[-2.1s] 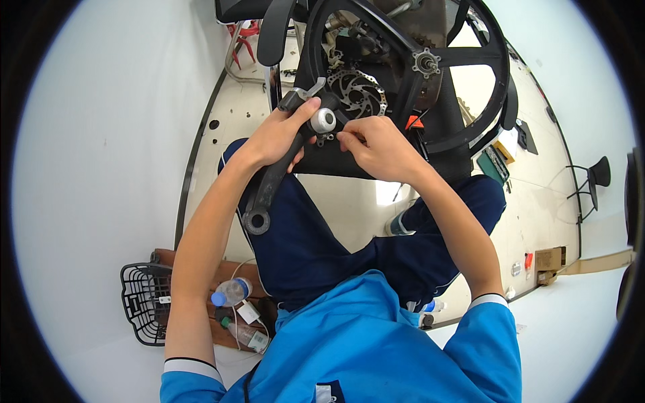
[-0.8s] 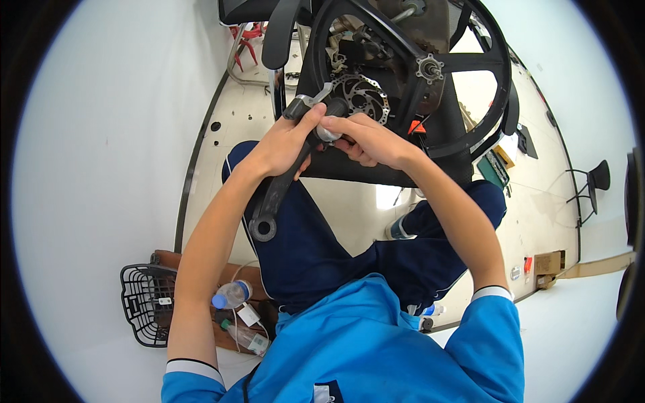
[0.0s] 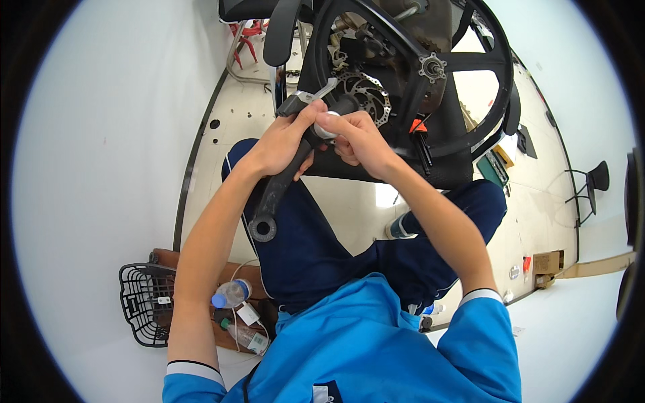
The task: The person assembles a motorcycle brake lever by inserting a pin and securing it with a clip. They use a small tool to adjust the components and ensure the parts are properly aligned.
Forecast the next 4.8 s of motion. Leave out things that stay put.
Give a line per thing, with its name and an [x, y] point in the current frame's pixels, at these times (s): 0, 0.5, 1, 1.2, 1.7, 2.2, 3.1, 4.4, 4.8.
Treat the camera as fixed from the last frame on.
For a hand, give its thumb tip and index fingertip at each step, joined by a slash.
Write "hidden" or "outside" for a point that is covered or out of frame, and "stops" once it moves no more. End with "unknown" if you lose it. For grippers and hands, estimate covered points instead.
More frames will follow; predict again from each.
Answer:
black handlebar with silver brake lever: [301, 147] [302, 147] [299, 144] [298, 146] [303, 146] [306, 145] [314, 159] [423, 188] [439, 195]
round silver bell cap: [326, 126] [331, 122] [326, 117] [322, 116] [325, 125] [329, 125] [345, 145] [454, 172] [466, 180]
left hand: [316, 98]/[325, 119] [318, 103]/[320, 122] [309, 98]/[314, 124] [306, 95]/[313, 124] [313, 102]/[310, 140] [314, 100]/[313, 129] [341, 122]/[328, 150] [439, 190]/[427, 170] [457, 184]/[445, 161]
right hand: [320, 113]/[343, 144] [317, 113]/[325, 145] [305, 118]/[341, 149] [299, 115]/[342, 148] [317, 122]/[342, 117] [314, 129]/[328, 117] [335, 157]/[342, 133] [465, 153]/[442, 160] [477, 150]/[448, 149]

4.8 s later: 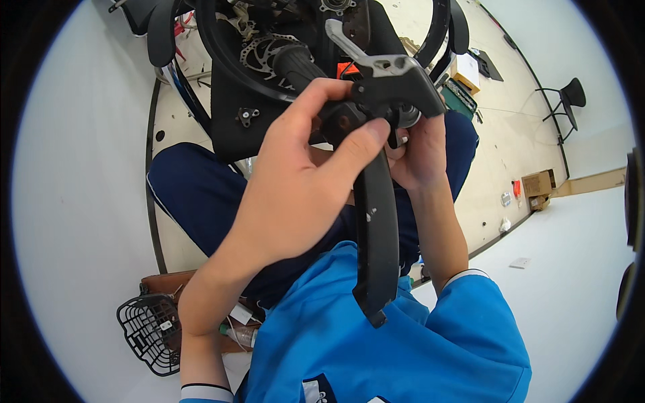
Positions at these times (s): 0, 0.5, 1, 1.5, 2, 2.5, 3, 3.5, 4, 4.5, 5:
black handlebar with silver brake lever: [365, 146] [364, 142] [338, 171] [331, 183] [317, 186] [304, 184] [284, 184] [283, 137] stops
round silver bell cap: [409, 116] [395, 131] [377, 149] [361, 148] [347, 147] [334, 147] [377, 95] [371, 58] [384, 59] stops
black L-shaped hex key: hidden hidden [405, 140] [372, 159] [357, 154] [342, 152] [345, 145] [349, 138] [352, 131] [402, 99] [422, 61]
small metal spring clip: hidden hidden hidden hidden hidden hidden [308, 169] [316, 120] [318, 128] hidden hidden
dark round gear disc: hidden hidden hidden hidden hidden hidden [288, 164] [298, 122] [303, 131] stops
left hand: [382, 125]/[367, 99] [376, 125]/[362, 100] [361, 184]/[353, 148] [354, 187]/[356, 162] [337, 189]/[339, 163] [320, 176]/[322, 155] [301, 183]/[298, 155] [314, 149]/[305, 116] [320, 148]/[313, 113] [304, 148]/[302, 117] [300, 143]/[301, 115]
right hand: [414, 75]/[374, 84] [409, 73]/[380, 100] [368, 109]/[367, 132] [344, 138]/[366, 151] [327, 136]/[342, 145] [319, 148]/[334, 139] [366, 98]/[381, 85] [357, 59]/[375, 52] [318, 136]/[319, 123] [367, 95]/[369, 90] [401, 55]/[404, 47]

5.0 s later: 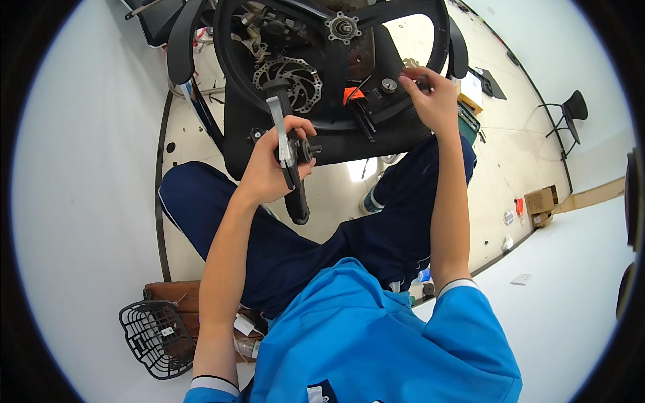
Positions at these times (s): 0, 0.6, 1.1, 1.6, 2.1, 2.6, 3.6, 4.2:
black handlebar with silver brake lever: [291, 159] [294, 161] [296, 165] [294, 172] [278, 169] [282, 167] [289, 175] [301, 174]
black L-shaped hex key: [423, 85] [337, 156] [328, 165] [335, 172] [401, 108] [391, 91] [331, 144] [336, 137]
dark round gear disc: [306, 151] [310, 152] [315, 157] [318, 159] hidden hidden hidden hidden
left hand: [308, 163]/[309, 137] [310, 174]/[312, 133] [313, 179]/[318, 128] [320, 181]/[320, 130] [292, 180]/[298, 122] [286, 170]/[295, 115] [296, 182]/[317, 128] [302, 172]/[318, 129]
right hand: [403, 79]/[406, 72] [315, 169]/[319, 143] [314, 173]/[320, 143] [312, 174]/[312, 147] [382, 110]/[388, 101] [375, 89]/[385, 81] [310, 150]/[310, 145] [319, 158]/[321, 155]

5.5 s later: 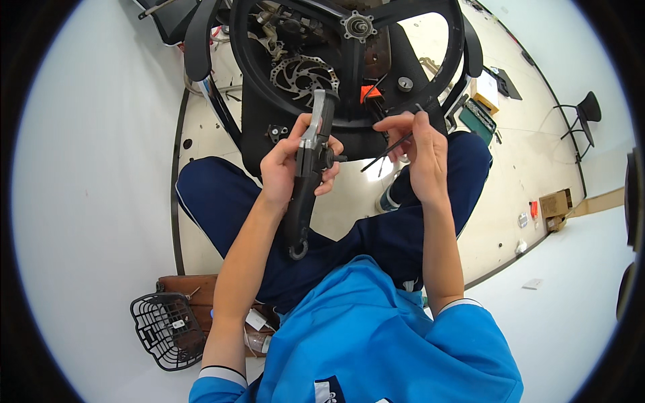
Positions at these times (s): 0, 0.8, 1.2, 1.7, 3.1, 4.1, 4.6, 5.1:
black L-shaped hex key: [391, 148] [383, 149] [386, 148] [383, 151] [388, 154] [380, 158] [384, 153] [384, 161]
right hand: [416, 114]/[379, 127] [367, 147]/[358, 141] [363, 151]/[358, 144] [361, 152]/[355, 146] [349, 160]/[348, 149] [343, 159]/[341, 147] [351, 152]/[346, 150] [351, 162]/[347, 151]

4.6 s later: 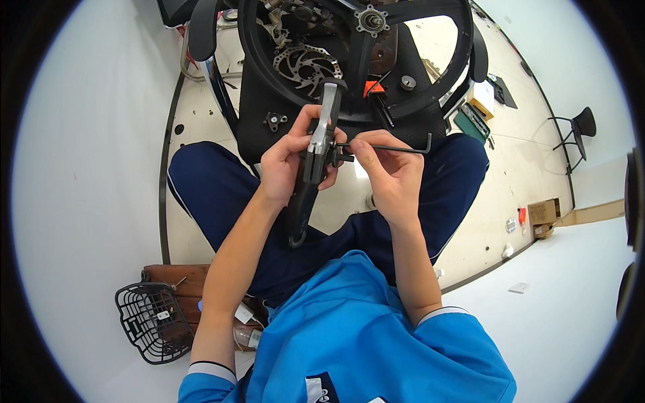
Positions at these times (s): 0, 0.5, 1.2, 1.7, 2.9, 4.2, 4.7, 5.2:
black handlebar with silver brake lever: [314, 161] [315, 162] [322, 164] [332, 170] [314, 169] [327, 169] [321, 177] [323, 177]
black L-shaped hex key: [388, 148] [388, 156] [377, 127] [378, 138] [364, 142] [367, 136] stops
left hand: [305, 138]/[328, 116] [305, 138]/[329, 117] [317, 143]/[334, 125] [330, 157]/[346, 140] [296, 129]/[331, 133] [324, 150]/[343, 134] [314, 149]/[345, 139] [318, 146]/[347, 139]
right hand: [355, 145]/[350, 142] [354, 155]/[351, 143] [355, 152]/[351, 153] [353, 167]/[356, 167] [344, 172]/[336, 158] [349, 165]/[353, 165] stops

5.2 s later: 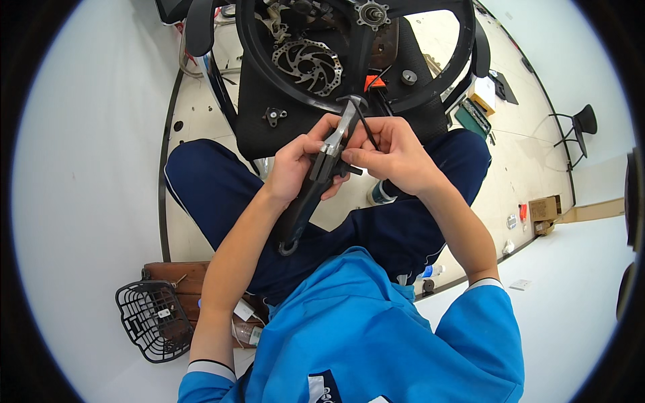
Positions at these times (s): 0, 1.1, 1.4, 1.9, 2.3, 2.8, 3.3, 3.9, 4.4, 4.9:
black handlebar with silver brake lever: [324, 172] [337, 166] [345, 167] [372, 174] [383, 178] [366, 172] [332, 176] [343, 187] [347, 197] [349, 208]
black L-shaped hex key: [367, 129] [372, 144] [378, 140] [406, 147] [426, 143] [420, 145] [376, 167] [386, 183] [390, 188] [419, 165]
left hand: [318, 141]/[347, 134] [343, 176]/[351, 132] [345, 174]/[355, 131] [363, 183]/[387, 130] [372, 185]/[396, 130] [367, 190]/[388, 137] [308, 174]/[357, 124] [325, 159]/[374, 143] [329, 183]/[382, 154] [345, 202]/[384, 175]
right hand: [346, 158]/[354, 157] [370, 165]/[372, 159] [375, 165]/[375, 158] [402, 169]/[402, 171] [406, 173]/[406, 169] [396, 179]/[391, 167] [390, 172]/[377, 179] [389, 186]/[380, 192] [393, 195]/[391, 201] [413, 176]/[420, 163]

